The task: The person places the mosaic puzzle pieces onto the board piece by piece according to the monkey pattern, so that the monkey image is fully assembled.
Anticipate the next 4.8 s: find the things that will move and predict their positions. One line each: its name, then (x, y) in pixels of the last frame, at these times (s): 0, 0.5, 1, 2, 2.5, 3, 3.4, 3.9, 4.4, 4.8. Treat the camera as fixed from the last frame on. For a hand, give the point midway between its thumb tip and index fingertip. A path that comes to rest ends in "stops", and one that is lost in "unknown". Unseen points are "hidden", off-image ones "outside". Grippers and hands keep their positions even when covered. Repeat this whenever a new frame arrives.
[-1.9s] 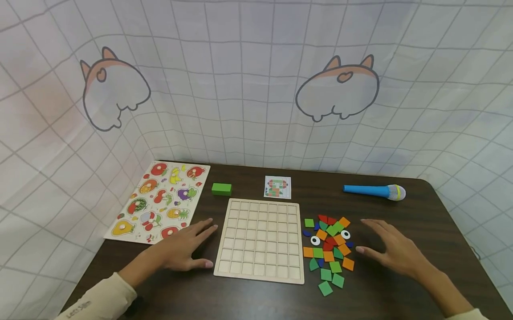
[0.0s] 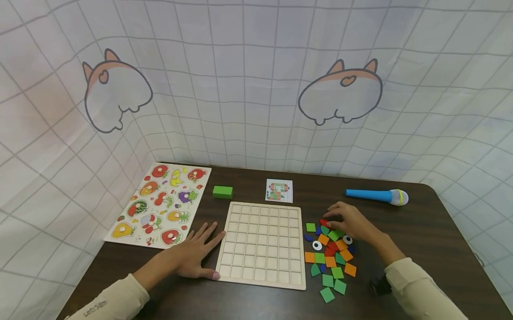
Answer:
right hand: (322, 219) (320, 218) (318, 215) (316, 212) (310, 215) (306, 218) (315, 216) (320, 214) (340, 225) (332, 229)

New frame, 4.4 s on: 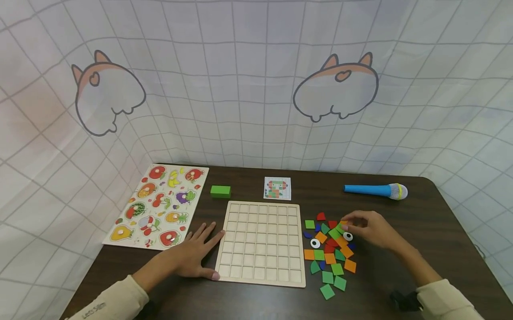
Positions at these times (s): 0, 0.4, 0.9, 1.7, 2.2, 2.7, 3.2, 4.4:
blue semicircle tile: (317, 228) (317, 228) (317, 228) (317, 227) (316, 226) (310, 222) (296, 226) (292, 229)
right hand: (338, 222) (331, 226) (315, 225) (312, 225) (309, 225) (302, 220) (291, 225) (288, 227)

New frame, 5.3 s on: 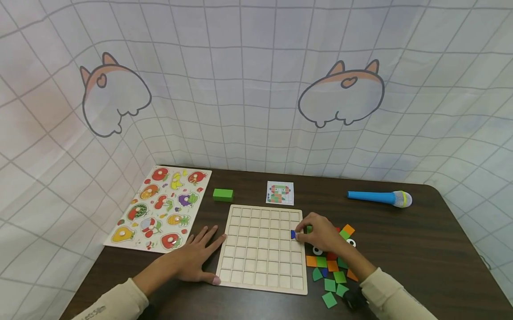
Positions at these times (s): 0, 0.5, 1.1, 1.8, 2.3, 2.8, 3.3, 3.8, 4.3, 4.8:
red quarter-circle tile: (323, 222) (323, 222) (323, 222) (323, 222) (323, 223) (324, 222) (316, 219) (301, 218) (291, 217) (287, 224)
right hand: (294, 232) (295, 229) (320, 221) (319, 219) (319, 220) (315, 218) (305, 218) (292, 217) (283, 217) (281, 222)

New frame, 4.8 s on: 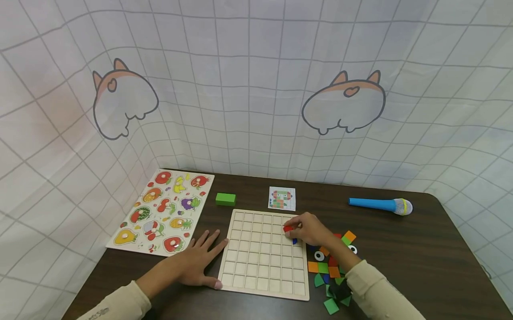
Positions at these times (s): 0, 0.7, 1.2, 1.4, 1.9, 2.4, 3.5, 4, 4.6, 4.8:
orange square tile: (350, 236) (350, 236) (350, 236) (350, 236) (350, 236) (350, 236) (351, 236) (351, 236) (349, 232) (338, 229)
right hand: (283, 227) (286, 229) (286, 229) (286, 228) (308, 222) (341, 230) (344, 231) (345, 231) (342, 227) (331, 226)

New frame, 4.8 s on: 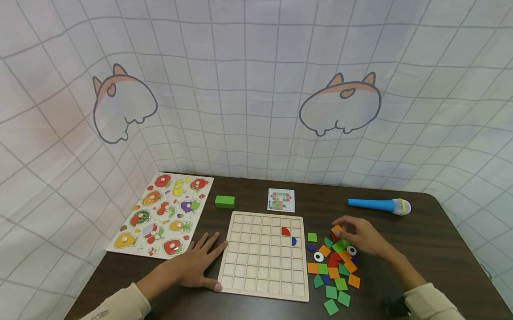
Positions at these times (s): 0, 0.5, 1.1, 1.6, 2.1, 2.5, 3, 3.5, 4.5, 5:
orange square tile: (337, 229) (316, 232) (291, 241) (286, 239) stops
right hand: (330, 226) (310, 229) (290, 237) (284, 238) (285, 238) (305, 226) (331, 234) (332, 235) (331, 233) (328, 233)

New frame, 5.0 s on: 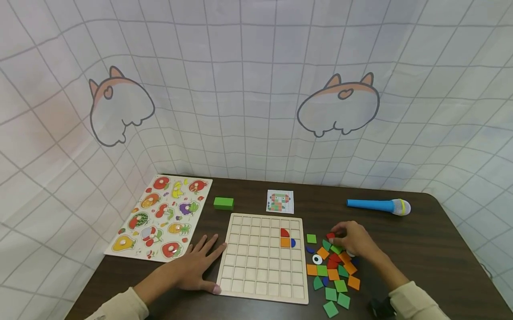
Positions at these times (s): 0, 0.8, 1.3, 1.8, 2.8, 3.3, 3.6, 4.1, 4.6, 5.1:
red quarter-circle tile: (331, 236) (328, 234) (322, 230) (303, 241) (284, 253) stops
right hand: (327, 234) (323, 231) (314, 230) (297, 242) (283, 249) (283, 249) (282, 248) (286, 244) (318, 239) (328, 260)

